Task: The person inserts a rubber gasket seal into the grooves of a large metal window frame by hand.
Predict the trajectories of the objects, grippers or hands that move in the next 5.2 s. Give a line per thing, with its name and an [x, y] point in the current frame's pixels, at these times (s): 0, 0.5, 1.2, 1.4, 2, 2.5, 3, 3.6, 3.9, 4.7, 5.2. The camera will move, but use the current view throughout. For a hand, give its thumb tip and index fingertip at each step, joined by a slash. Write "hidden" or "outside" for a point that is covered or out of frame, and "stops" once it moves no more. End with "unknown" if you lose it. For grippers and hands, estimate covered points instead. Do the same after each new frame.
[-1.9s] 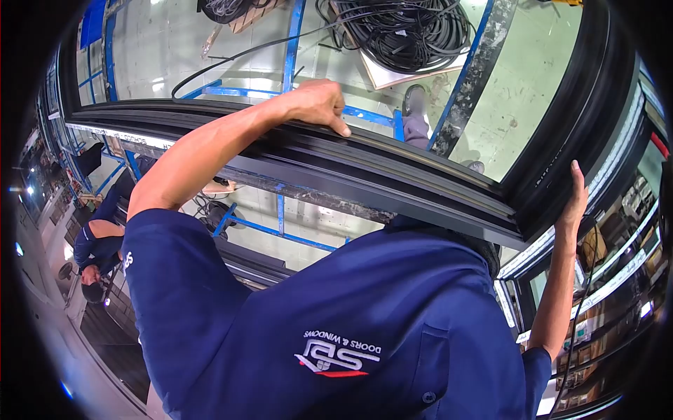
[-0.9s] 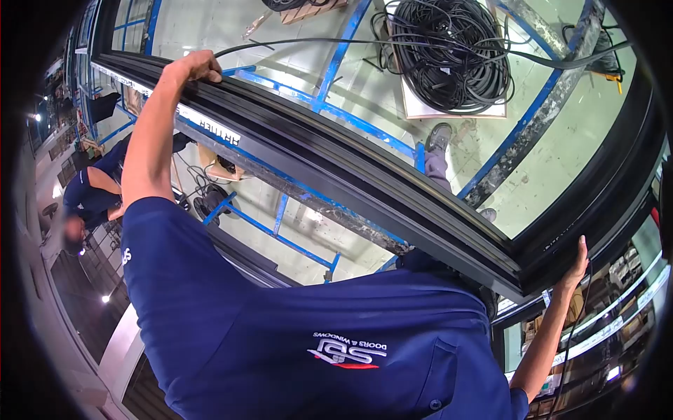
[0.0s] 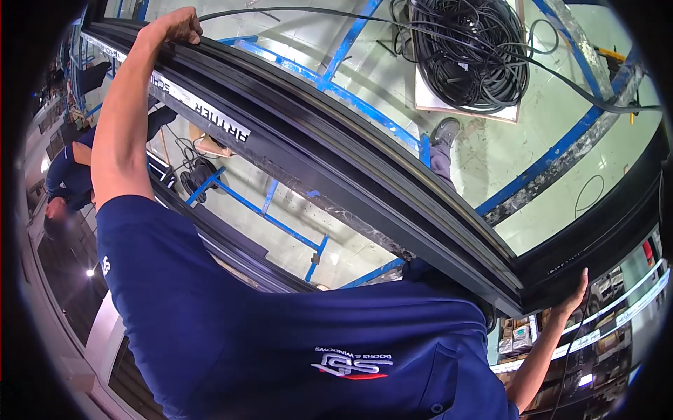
black rubber gasket strip: [252, 9] [265, 10] [273, 8] [275, 11] [301, 11] [314, 17] [337, 26] [366, 38] [346, 32] [218, 22] [212, 17]
left hand: [192, 44]/[198, 32] [201, 47]/[207, 37] [216, 49]/[220, 36] [217, 48]/[218, 40] [243, 60]/[240, 50] [303, 91]/[300, 78] [373, 136]/[365, 117] [440, 186]/[426, 166] [457, 204]/[447, 183] [149, 52]/[141, 32] [149, 55]/[135, 34]
right hand: [586, 273]/[578, 262] [586, 273]/[577, 262] [587, 275]/[580, 265] [586, 274]/[579, 264] [585, 274]/[579, 262] [586, 271]/[581, 261] [586, 270]/[581, 259] [586, 271]/[583, 260] [584, 272]/[583, 260] [283, 36]/[305, 25] [207, 50]/[225, 43]

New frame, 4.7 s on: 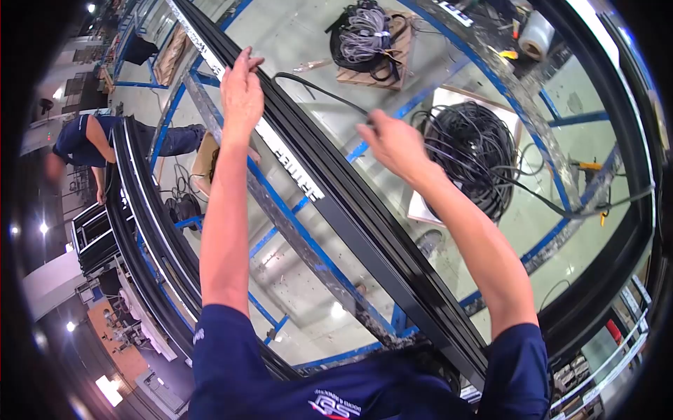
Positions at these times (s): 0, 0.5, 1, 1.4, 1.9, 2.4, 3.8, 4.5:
black rubber gasket strip: [326, 92] [308, 82] [304, 80] [269, 59] [275, 73] [248, 55] [284, 61] [286, 65]
right hand: [364, 131]/[378, 128] [283, 104]/[298, 106] [291, 100]/[295, 108] [263, 70]/[269, 68] [269, 54]/[273, 59] [248, 64]/[249, 58] [258, 76]/[267, 82] [269, 86]/[274, 91]

